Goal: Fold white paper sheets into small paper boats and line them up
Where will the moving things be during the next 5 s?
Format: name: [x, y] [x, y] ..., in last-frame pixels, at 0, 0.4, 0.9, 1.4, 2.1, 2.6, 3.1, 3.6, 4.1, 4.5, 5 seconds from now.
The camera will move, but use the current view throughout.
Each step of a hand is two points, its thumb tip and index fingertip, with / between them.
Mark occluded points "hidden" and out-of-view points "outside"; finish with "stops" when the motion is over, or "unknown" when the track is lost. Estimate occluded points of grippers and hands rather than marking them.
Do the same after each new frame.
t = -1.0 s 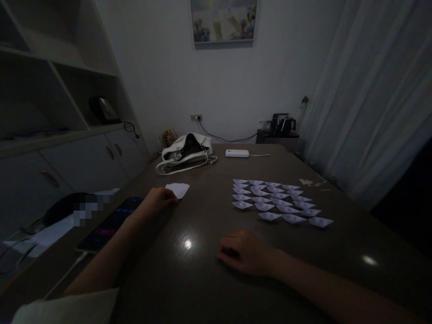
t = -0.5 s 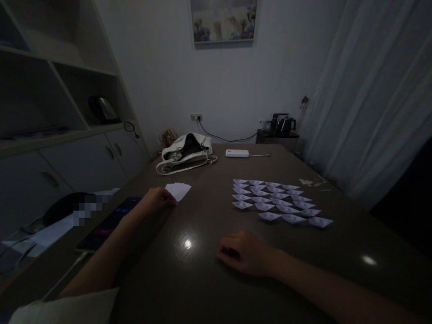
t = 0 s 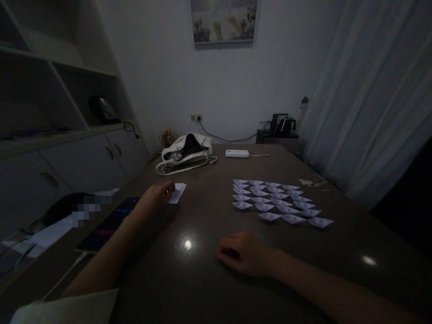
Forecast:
white paper sheet: [176, 193] [186, 191] [216, 238] [222, 227] [220, 233] stops
left hand: [171, 193]/[175, 193] [190, 196]/[194, 193] [218, 217]/[219, 207] [216, 228]/[213, 218] [207, 224]/[213, 226] [214, 226]/[215, 223] [215, 228]/[215, 224] stops
right hand: [221, 258]/[225, 259] [220, 254]/[223, 256] [225, 229]/[227, 229] [231, 220]/[235, 220] [239, 231]/[229, 234] [236, 234]/[224, 237] stops

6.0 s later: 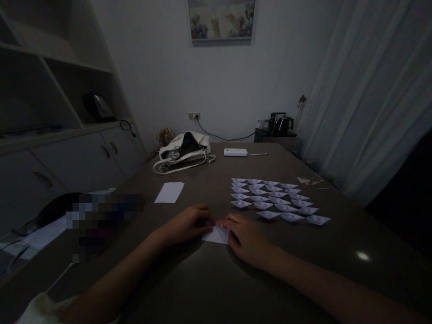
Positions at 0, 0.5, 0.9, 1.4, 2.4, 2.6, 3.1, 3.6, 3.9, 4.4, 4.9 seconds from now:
left hand: [213, 229]/[216, 226] [213, 228]/[216, 225] [214, 228]/[215, 226] [214, 228]/[215, 226] [214, 228]/[215, 226] [214, 229]/[215, 227] [214, 229]/[215, 226] [214, 229]/[215, 227] [214, 229]/[215, 227] [214, 228]/[217, 226] [218, 232]/[231, 229]
right hand: [231, 235]/[217, 226] [230, 237]/[216, 226] [231, 237]/[217, 226] [231, 237]/[219, 226] [231, 236]/[222, 229] [232, 233]/[226, 230] [233, 230]/[230, 230] [234, 229]/[232, 231] stops

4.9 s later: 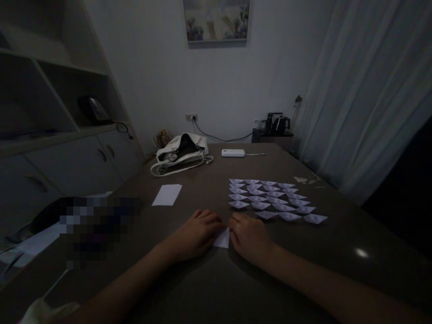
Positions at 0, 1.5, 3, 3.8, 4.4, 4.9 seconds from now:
left hand: [216, 234]/[228, 230] [209, 226]/[214, 229] [212, 221]/[214, 222] [210, 219]/[208, 223] [207, 219]/[205, 223] [208, 223]/[211, 224]
right hand: [233, 230]/[231, 231] [233, 230]/[231, 231] [231, 234]/[222, 230] stops

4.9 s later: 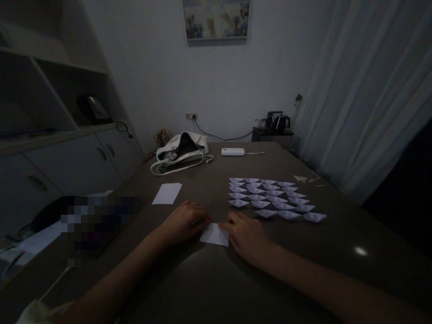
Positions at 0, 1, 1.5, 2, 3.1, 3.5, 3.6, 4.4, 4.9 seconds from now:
white paper sheet: [215, 234] [221, 240] [224, 245] [226, 243] [222, 238] stops
left hand: [207, 222]/[211, 223] [216, 230]/[215, 230] [222, 235]/[219, 233] [222, 235]/[219, 234] [219, 224]/[218, 224] [218, 225]/[217, 225] [217, 225]/[217, 224] [206, 227]/[206, 227] [204, 227]/[204, 225]
right hand: [230, 230]/[221, 228] [233, 229]/[227, 227] [226, 230]/[230, 234] [236, 228]/[237, 232] stops

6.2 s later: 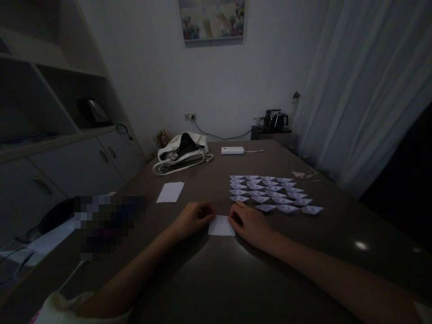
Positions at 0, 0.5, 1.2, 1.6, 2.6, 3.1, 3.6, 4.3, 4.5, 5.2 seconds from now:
left hand: [215, 214]/[215, 216] [219, 213]/[221, 210] [224, 220]/[224, 219] [224, 217]/[219, 220] [225, 218]/[218, 220] [225, 219]/[218, 220] [221, 211]/[219, 214] [221, 211]/[218, 217] [220, 210]/[219, 215] [219, 210]/[218, 213]

